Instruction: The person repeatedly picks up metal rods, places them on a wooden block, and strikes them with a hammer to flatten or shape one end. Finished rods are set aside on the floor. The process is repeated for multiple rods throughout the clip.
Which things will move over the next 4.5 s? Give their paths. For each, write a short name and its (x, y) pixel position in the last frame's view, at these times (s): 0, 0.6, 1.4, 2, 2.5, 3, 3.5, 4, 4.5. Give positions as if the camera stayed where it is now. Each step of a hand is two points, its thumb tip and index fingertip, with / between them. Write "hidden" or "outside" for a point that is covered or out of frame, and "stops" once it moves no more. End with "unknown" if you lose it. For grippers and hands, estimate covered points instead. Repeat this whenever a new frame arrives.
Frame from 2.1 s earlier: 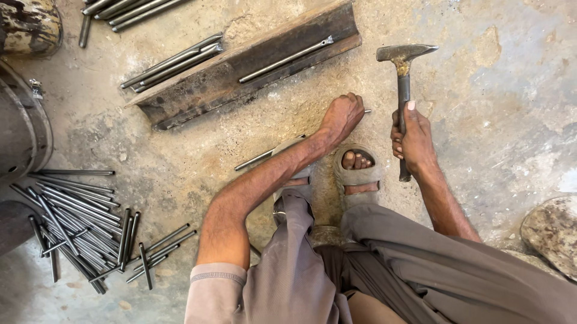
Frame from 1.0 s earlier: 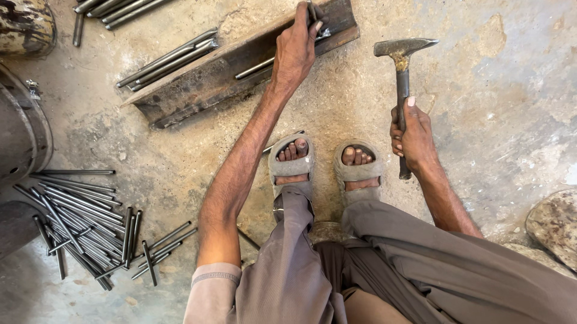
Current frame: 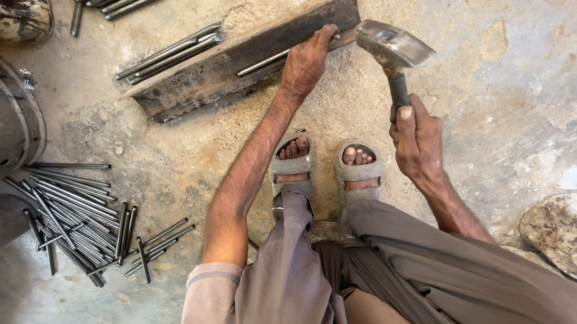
metal hammer with dark handle: (398, 86) (368, 67) (429, 61) (411, 72) (402, 76) (415, 78) (424, 84) (382, 110) (366, 73)
short thin metal punch: hidden hidden (316, 22) (315, 20) (320, 22) (342, 66) (366, 110) (431, 141) (431, 141)
steel rod with flattened tip: (285, 56) (285, 56) (285, 56) (285, 56) (285, 56) (285, 56) (285, 56) (292, 54) (309, 65)
left hand: (321, 39)/(332, 26) (322, 34)/(333, 19) (322, 28)/(323, 17) (319, 28)/(316, 12) (323, 31)/(323, 17) (320, 36)/(328, 20) (347, 97)/(335, 61) (284, 67)/(275, 58) (296, 87)/(300, 100)
right hand: (406, 111)/(393, 120) (389, 101)/(385, 102) (436, 86)/(409, 103) (418, 96)/(396, 109) (409, 97)/(391, 114) (417, 92)/(398, 98) (425, 109)/(409, 123) (389, 124)/(380, 140) (376, 88)/(375, 104)

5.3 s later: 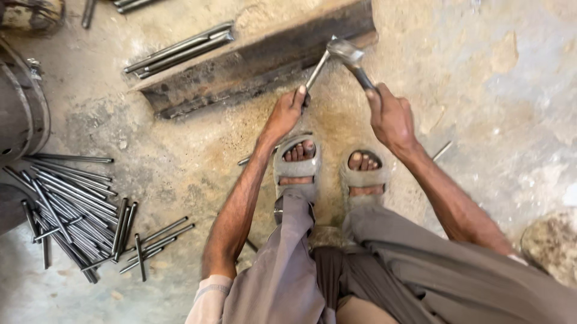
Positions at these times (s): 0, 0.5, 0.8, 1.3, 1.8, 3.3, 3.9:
metal hammer with dark handle: (362, 77) (379, 68) (360, 79) (379, 93) (401, 98) (385, 109) (386, 116)
steel rod with flattened tip: (316, 70) (318, 68) (315, 72) (319, 71) (318, 70) (337, 81) (427, 39)
left hand: (303, 88)/(304, 105) (302, 88)/(303, 105) (301, 86)/(303, 104) (309, 96)/(306, 96) (308, 94)/(304, 91) (313, 111)/(314, 131) (313, 104)/(318, 112)
right hand: (380, 96)/(377, 102) (384, 92)/(378, 99) (375, 96)/(372, 97) (387, 106)/(379, 114) (388, 97)/(380, 102) (387, 120)/(398, 124) (446, 10)/(428, 29)

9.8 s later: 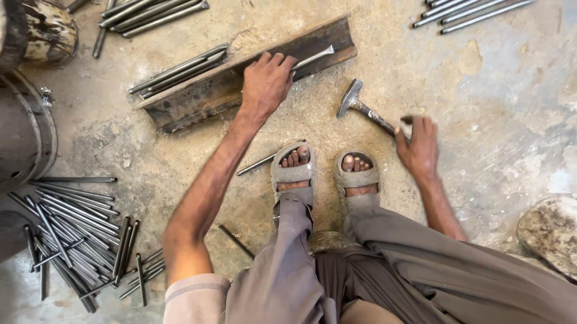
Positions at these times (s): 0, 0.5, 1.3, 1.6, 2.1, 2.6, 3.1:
short thin metal punch: (421, 160) (419, 161) (437, 144) (368, 118) (315, 41) (319, 45) (319, 46)
left hand: (290, 74)/(290, 61) (282, 70)/(289, 59) (312, 77)/(307, 66) (364, 137)/(364, 125) (317, 58)/(318, 46) (318, 57)/(310, 36) (316, 59)/(311, 36)
right hand: (399, 129)/(405, 120) (413, 138)/(425, 137) (438, 140)/(455, 131) (382, 111)/(388, 95) (383, 141)/(393, 128) (382, 144)/(393, 131) (372, 143)/(375, 141)

